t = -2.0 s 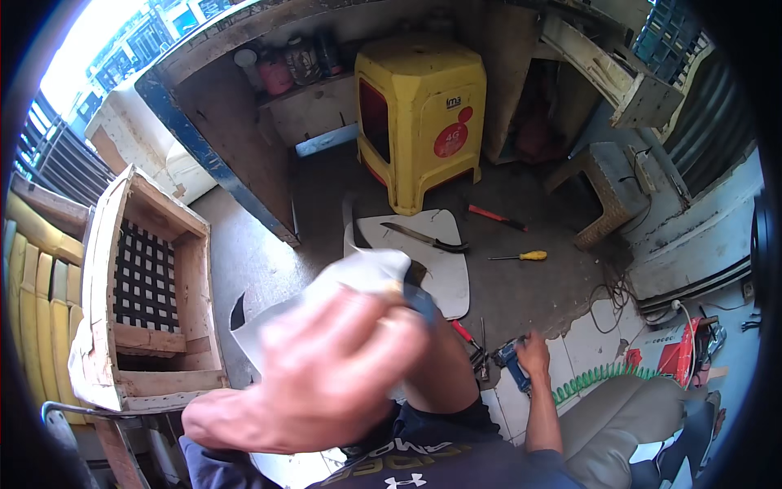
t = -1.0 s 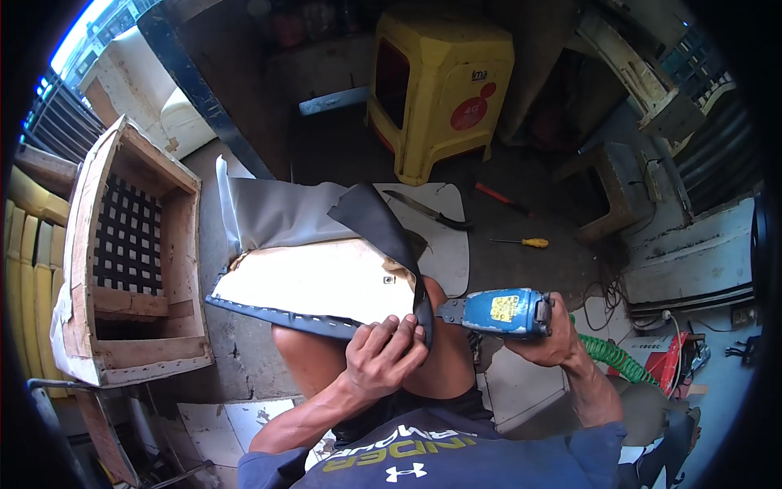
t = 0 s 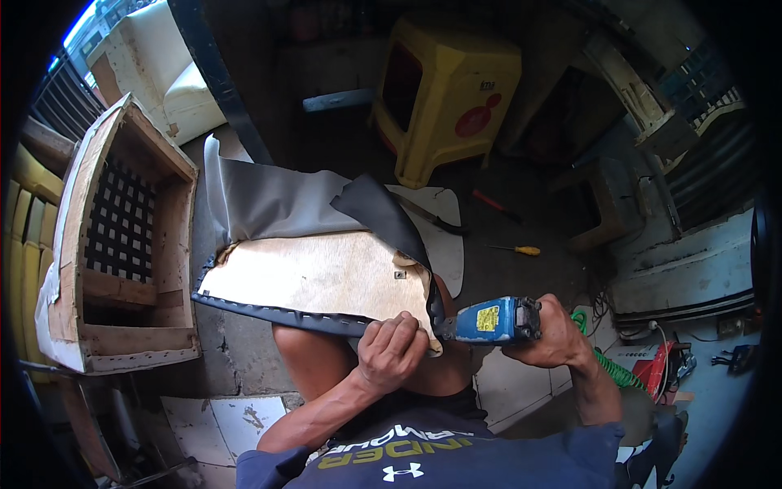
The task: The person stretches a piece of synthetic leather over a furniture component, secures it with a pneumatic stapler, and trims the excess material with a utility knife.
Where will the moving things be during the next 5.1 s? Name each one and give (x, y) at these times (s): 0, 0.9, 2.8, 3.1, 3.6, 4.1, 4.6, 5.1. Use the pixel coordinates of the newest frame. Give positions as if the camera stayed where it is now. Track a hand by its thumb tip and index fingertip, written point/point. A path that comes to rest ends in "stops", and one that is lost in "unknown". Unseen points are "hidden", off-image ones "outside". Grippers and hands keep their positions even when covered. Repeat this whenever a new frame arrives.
plywood panel with black synthetic leather: (320, 267) (346, 300) (364, 333) (365, 334) (351, 329) (355, 323) (353, 329) (351, 328)
blue pneumatic stapler: (495, 322) (497, 350) (503, 353) (503, 353) (503, 353) (505, 338) (501, 288) (496, 285)
left hand: (415, 334)/(416, 332) (427, 341)/(450, 312) (459, 293)/(452, 282) (451, 287)/(448, 281) (428, 268)/(422, 261) (436, 266)/(430, 261) (439, 270)/(431, 265) (441, 271)/(434, 267)
right hand: (503, 344)/(509, 334) (483, 354)/(497, 338) (472, 285)/(464, 288) (464, 281)/(467, 262) (488, 324)/(497, 312) (502, 343)/(506, 341) (505, 321)/(503, 299) (501, 317)/(501, 291)

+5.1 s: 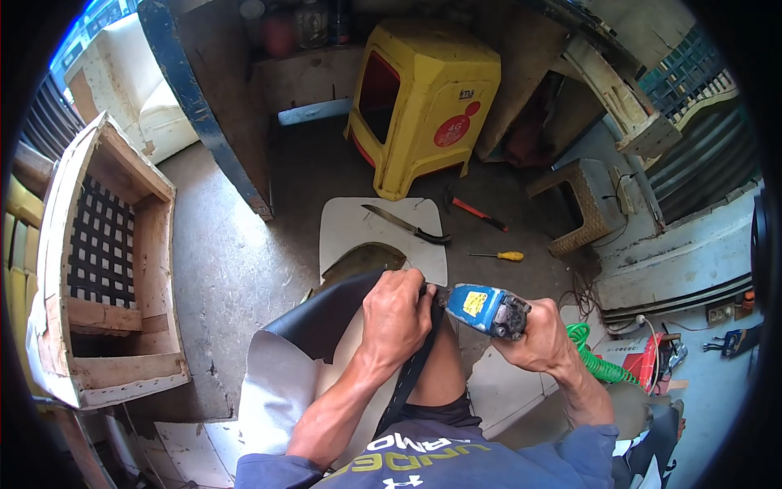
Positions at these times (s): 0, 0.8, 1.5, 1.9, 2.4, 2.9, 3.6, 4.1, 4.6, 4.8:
plywood panel with black synthetic leather: (340, 352) (342, 353) (328, 291) (263, 275) (292, 344) (349, 342) (356, 344) (340, 374) (325, 366) (315, 378)
blue pneumatic stapler: (485, 309) (475, 333) (486, 349) (488, 385) stops
left hand: (427, 290)/(419, 286) (432, 289)/(416, 293) (349, 118)/(345, 136) (153, 183)/(176, 147) (138, 298)/(204, 277) (269, 287)/(285, 271) (262, 293)/(271, 274) (353, 319)/(327, 281) (304, 311)/(324, 274) (291, 327)/(318, 291)
right hand: (490, 333)/(488, 307) (483, 355)/(485, 334) (481, 362)/(493, 340) (455, 313)/(447, 288) (398, 423)/(406, 388) (395, 300)/(365, 211) (406, 319)/(362, 268) (399, 356)/(337, 329) (345, 325)/(353, 309) (341, 353)/(341, 328)

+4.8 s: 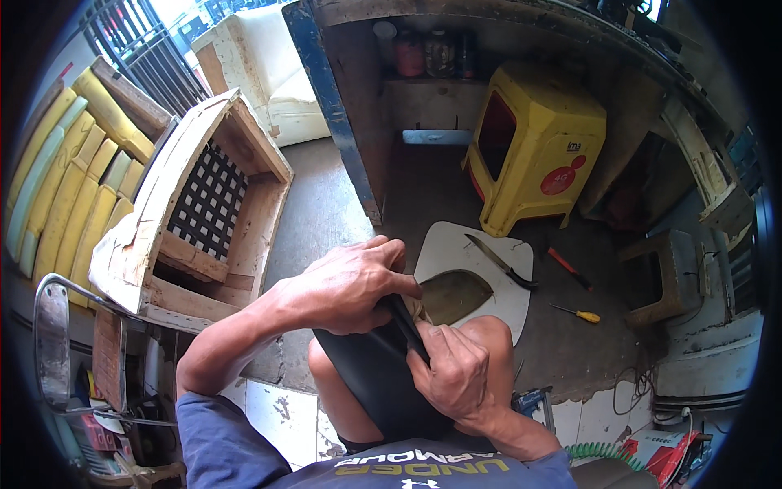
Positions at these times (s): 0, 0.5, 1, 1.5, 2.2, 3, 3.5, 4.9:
plywood panel with black synthetic leather: (381, 361) (384, 335) (384, 327) (372, 333) (372, 330) (363, 330) (365, 333) (452, 359)
left hand: (378, 312)/(411, 289) (358, 331)/(397, 302) (344, 389)/(336, 376) (339, 413)/(334, 401) (332, 401)/(334, 394) (329, 338)/(314, 338) (312, 353)/(315, 331) (472, 328)/(469, 319)
right hand: (411, 348)/(420, 326) (420, 366)/(425, 324) (402, 372)/(381, 354) (403, 375)/(377, 361) (406, 368)/(378, 352) (392, 387)/(370, 360) (367, 391)/(351, 373) (505, 394)/(515, 392)

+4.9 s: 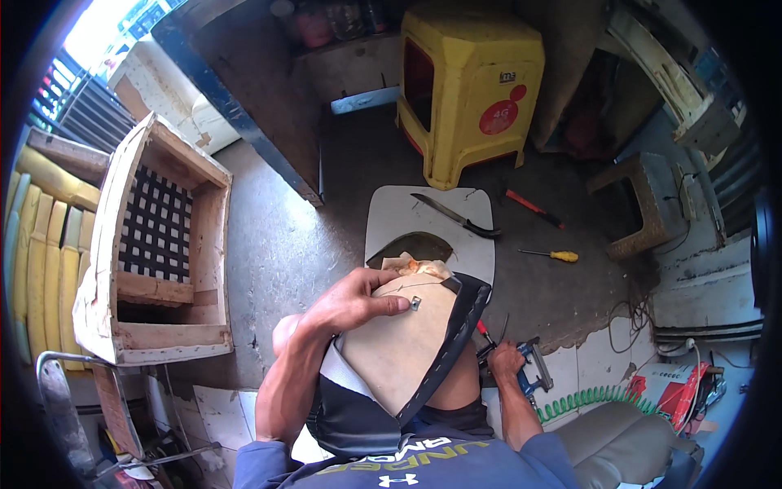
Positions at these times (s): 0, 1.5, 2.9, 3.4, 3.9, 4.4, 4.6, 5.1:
plywood panel with black synthetic leather: (401, 342) (394, 351) (392, 352) (388, 356) (378, 367) stops
thin metal rod tool: (502, 335) (450, 323) (453, 316) (417, 310) (379, 349) (393, 320) (385, 311) (397, 307)
left hand: (412, 306)/(414, 293) (411, 305)/(418, 291) (412, 312)/(418, 293) (407, 314)/(413, 293) (394, 302)/(397, 295) (396, 301)/(395, 293) (393, 294)/(389, 291) (399, 294)/(395, 299)
right hand: (492, 351)/(502, 347) (477, 347)/(473, 328) (479, 334)/(491, 334) (431, 329)/(443, 312) (416, 327)/(410, 322) (407, 326)/(415, 325) stops

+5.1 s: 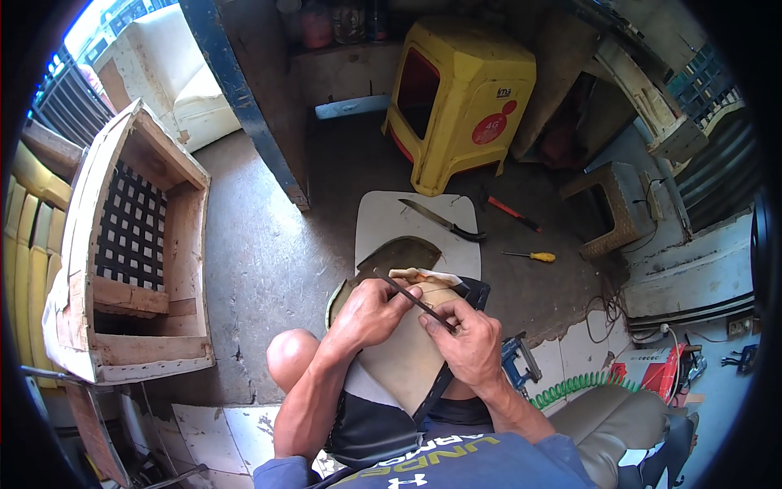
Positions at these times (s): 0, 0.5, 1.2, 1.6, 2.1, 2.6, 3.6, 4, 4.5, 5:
plywood panel with black synthetic leather: (400, 361) (402, 360) (401, 362) (422, 336) (418, 330) (414, 329) (418, 325) (427, 311) (324, 340) (325, 347)
thin metal rod tool: (417, 302) (421, 302) (424, 268) (488, 242) (502, 263) (448, 264) (446, 254) (505, 249) (321, 343) (279, 303)
left hand: (418, 289)/(408, 296) (418, 294)/(410, 302) (412, 325)/(406, 299) (443, 282)/(436, 271) (444, 294)/(445, 275) (428, 307)/(415, 306) (434, 318)/(416, 328) (406, 301)/(382, 296) (293, 331)/(265, 289) (294, 328)/(277, 288)
right hand: (424, 321)/(439, 317) (425, 318)/(441, 316) (428, 304)/(436, 310) (476, 277)/(469, 281) (479, 289)/(468, 292) (449, 292)/(450, 280) (440, 278)/(462, 274) (501, 278)/(464, 280) (335, 368)/(320, 344) (322, 306)/(305, 292)

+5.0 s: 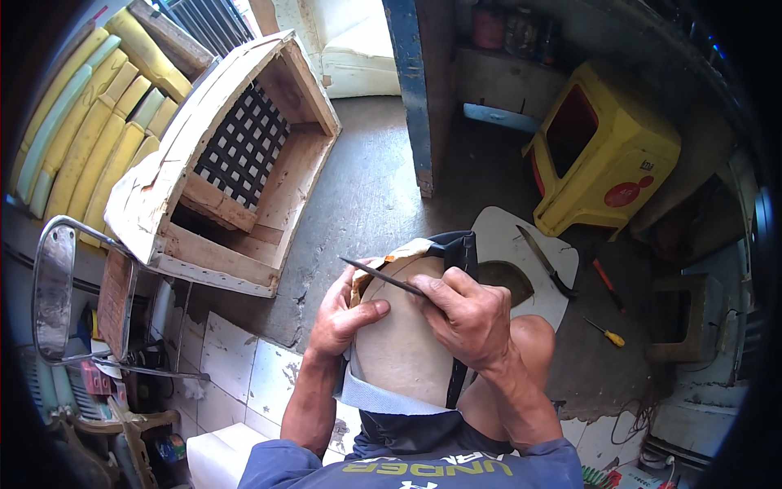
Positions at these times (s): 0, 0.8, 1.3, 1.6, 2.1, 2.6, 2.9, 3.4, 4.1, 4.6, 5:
plywood panel with black synthetic leather: (406, 336) (409, 335) (407, 342) (405, 340) (405, 341) (402, 344) (399, 348) (398, 348) (402, 353) (411, 360) (413, 357)
thin metal rod tool: (385, 278) (379, 317) (383, 333) (450, 308) (383, 321) (379, 323) (370, 345) (377, 360) (451, 233) (386, 262) (397, 253)
left hand: (388, 306)/(385, 261) (395, 309)/(387, 263) (394, 306)/(391, 266) (392, 307)/(389, 267) (393, 303)/(386, 264) (392, 315)/(382, 273) (386, 319)/(379, 278) (388, 321)/(391, 296) (392, 324)/(400, 300) (400, 336)/(412, 308) (405, 331)/(420, 305)
right hand: (424, 298)/(417, 279) (429, 307)/(418, 286) (424, 308)/(418, 296) (426, 305)/(424, 295) (424, 310)/(419, 301) (419, 313)/(409, 295) (419, 323)/(402, 304) (411, 324)/(399, 310) (416, 299)/(442, 285) (421, 324)/(445, 282) (429, 319)/(448, 277)

